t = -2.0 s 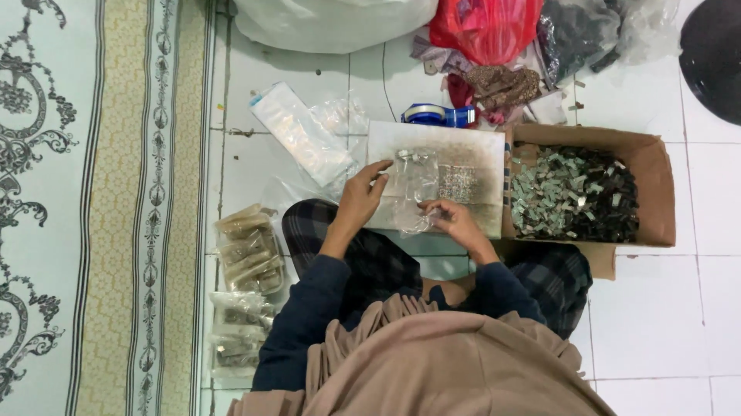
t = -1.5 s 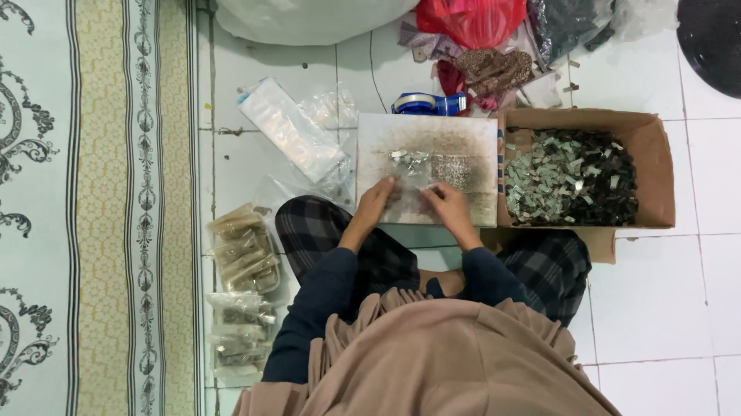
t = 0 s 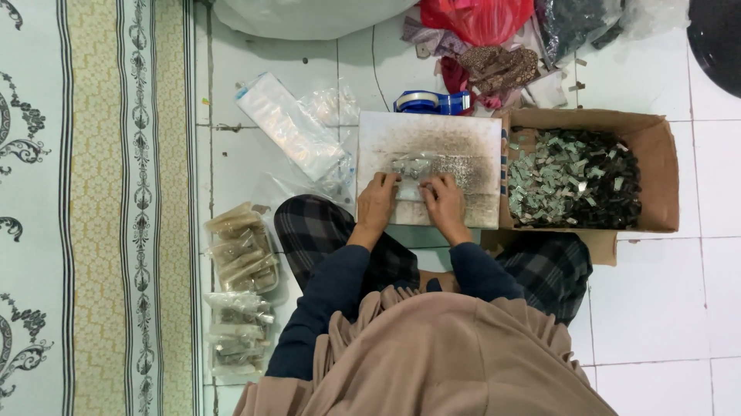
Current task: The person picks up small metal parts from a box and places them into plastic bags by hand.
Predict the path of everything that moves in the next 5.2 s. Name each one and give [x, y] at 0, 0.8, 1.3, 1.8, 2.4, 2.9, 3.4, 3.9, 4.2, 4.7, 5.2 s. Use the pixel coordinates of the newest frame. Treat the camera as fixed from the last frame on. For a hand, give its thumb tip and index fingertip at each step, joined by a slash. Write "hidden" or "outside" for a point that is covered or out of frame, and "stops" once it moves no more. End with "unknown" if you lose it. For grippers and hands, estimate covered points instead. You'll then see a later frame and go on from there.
clear plastic bag filled with metal parts: [410, 172] [413, 164] [417, 163] [415, 163] [411, 163] [412, 165] [414, 165] [402, 167] [409, 167] [383, 196] [262, 315]
strip of clear tape: hidden hidden hidden hidden hidden [468, 111] [468, 101] [407, 165] hidden hidden hidden
left hand: [395, 186]/[399, 178] [396, 178]/[405, 174] [398, 177]/[405, 168] [399, 176]/[403, 169] [398, 175]/[401, 170] [400, 175]/[402, 170] [400, 177]/[403, 172] [398, 178]/[397, 171] [396, 179]/[394, 177] [381, 197]/[379, 197] [247, 335]/[230, 325]
right hand: [422, 188]/[423, 183] [420, 171]/[432, 166] [444, 137]/[445, 133] [448, 92]/[451, 91] [449, 93]/[456, 94] [471, 104]/[472, 105] [467, 102]/[469, 97] [416, 176]/[411, 160] [412, 174]/[422, 146] [393, 206]/[391, 198] [279, 303]/[277, 294]

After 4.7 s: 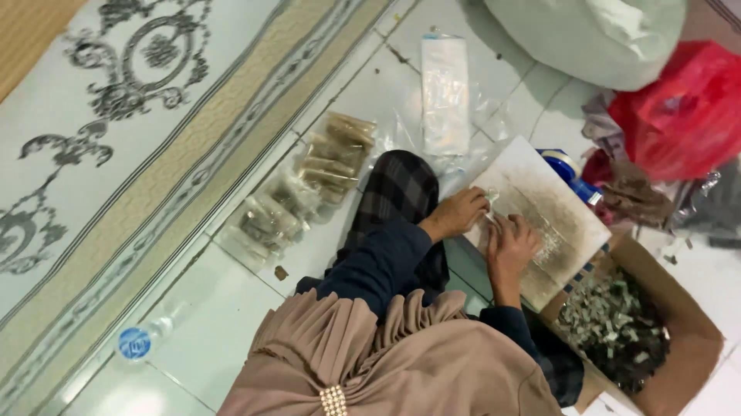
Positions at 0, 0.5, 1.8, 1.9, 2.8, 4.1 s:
clear plastic bag filled with metal parts: [491, 209] [336, 218] hidden hidden hidden hidden
brown patterned cloth: [637, 196] [637, 196] [637, 196] [637, 196] [687, 206] [501, 290]
left hand: [490, 209]/[486, 207] [316, 223]/[306, 203] [541, 234]/[556, 222] [558, 245]/[569, 234] [537, 247]/[552, 243] [592, 335]/[616, 319]
right hand: [489, 223]/[495, 216] [356, 220]/[359, 212] [568, 238]/[573, 229] [590, 245]/[597, 237] [723, 237]/[735, 222] [579, 321]/[572, 301]

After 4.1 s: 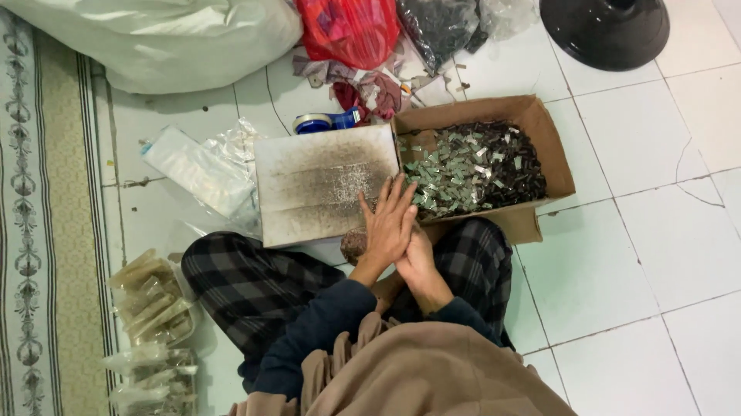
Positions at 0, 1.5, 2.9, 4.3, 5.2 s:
brown patterned cloth: [358, 245] [359, 78] [400, 87] stops
handful of small metal parts: hidden hidden hidden [412, 162] [439, 176]
left hand: [415, 209]/[416, 181] [357, 61]/[349, 52] [453, 172]/[451, 172] [401, 141]/[418, 146] [441, 154]/[443, 158]
right hand: [403, 209]/[394, 200] [424, 186]/[417, 181] [459, 176]/[456, 175] [443, 147]/[442, 141] [462, 171]/[461, 165]

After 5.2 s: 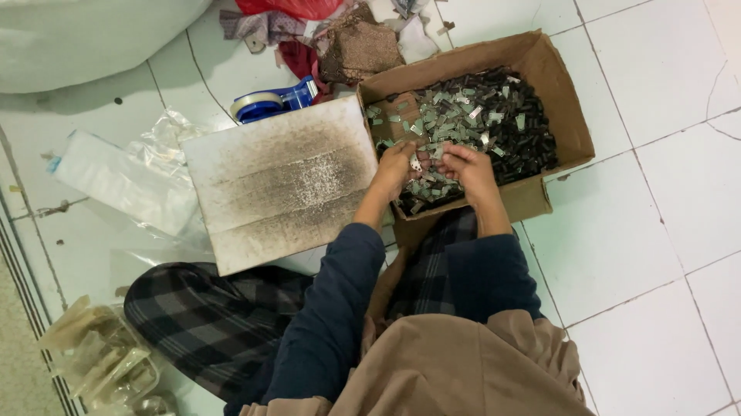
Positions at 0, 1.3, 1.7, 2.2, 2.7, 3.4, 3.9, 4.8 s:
handful of small metal parts: [417, 163] [271, 171] [271, 171] [271, 171] [271, 171] [271, 171] [276, 173] [260, 181]
handful of small metal parts: hidden hidden hidden [418, 149] [425, 149] [416, 146] [281, 180] hidden
left hand: [416, 140]/[419, 143] [425, 150]/[428, 135] [406, 174]/[404, 163] [420, 150]/[415, 149] [421, 150]/[426, 142] [412, 145]/[418, 139] [271, 187]/[256, 167] [419, 191]/[420, 179]
right hand: [444, 157]/[442, 148] [442, 140]/[436, 135] [424, 163]/[421, 154] [444, 148]/[442, 137] [445, 153]/[435, 142] [430, 149]/[423, 131] [316, 167]/[284, 156] [451, 189]/[441, 180]

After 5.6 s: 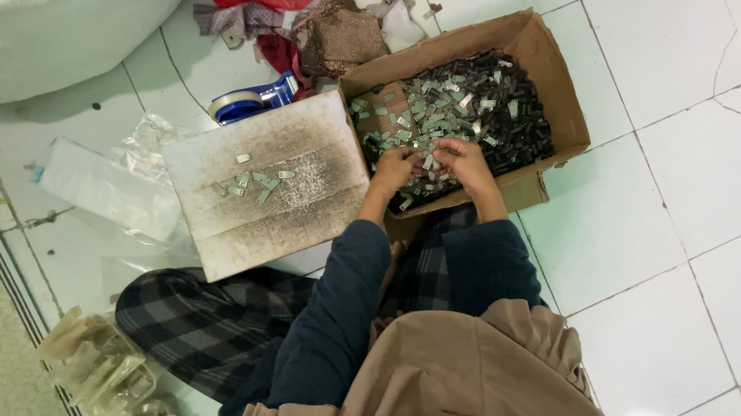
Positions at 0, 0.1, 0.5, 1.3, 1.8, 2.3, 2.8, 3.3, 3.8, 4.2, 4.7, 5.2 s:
handful of small metal parts: [426, 159] [427, 158] [428, 150] [278, 189] hidden hidden hidden hidden hidden hidden hidden hidden
left hand: [421, 154]/[423, 154] [428, 154]/[426, 153] [427, 155]/[424, 145] [316, 178]/[315, 155] [410, 188]/[404, 183] [403, 172]/[406, 179] [413, 147]/[414, 145] [421, 154]/[417, 152] [419, 153]/[414, 151] [416, 154]/[409, 155] stops
right hand: [434, 153]/[431, 143] [435, 151]/[433, 141] [433, 145]/[431, 138] [359, 147]/[346, 138] [431, 179]/[420, 165] [421, 175]/[418, 171] [430, 150]/[427, 146] [422, 158]/[424, 151] [425, 154]/[425, 149] [426, 152]/[422, 149] stops

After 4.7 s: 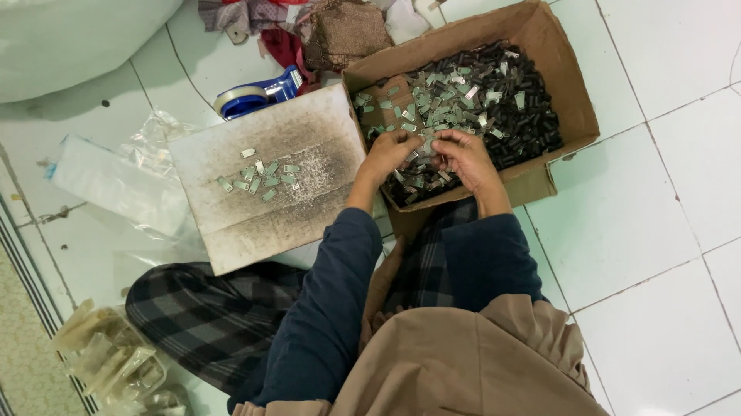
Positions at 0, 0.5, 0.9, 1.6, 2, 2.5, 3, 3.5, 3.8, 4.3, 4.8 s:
handful of small metal parts: [256, 176] [256, 176] [256, 176] [282, 179] [290, 188] stops
handful of small metal parts: [426, 144] [425, 140] [302, 175] hidden hidden hidden hidden hidden hidden hidden hidden
empty clear plastic bag: hidden hidden hidden hidden hidden [207, 226] [110, 280] [92, 310] [161, 284] [179, 334] [202, 309]
left hand: [425, 140]/[421, 144] [423, 139]/[421, 138] [294, 177]/[295, 172] [261, 186]/[254, 166] [172, 245]/[169, 231] [213, 240]/[213, 235] [45, 269]/[68, 267] outside/[18, 307] [35, 306]/[77, 316] [89, 320]/[118, 305] [181, 301]/[152, 278]
right hand: [432, 143]/[431, 136] [430, 140]/[429, 134] [309, 168]/[307, 161] [275, 177]/[268, 168] [192, 243]/[183, 239] [194, 267]/[191, 275] [207, 262]/[208, 269] [148, 309]/[135, 296] [236, 265]/[223, 249] [191, 298]/[193, 293] [207, 324]/[217, 298]

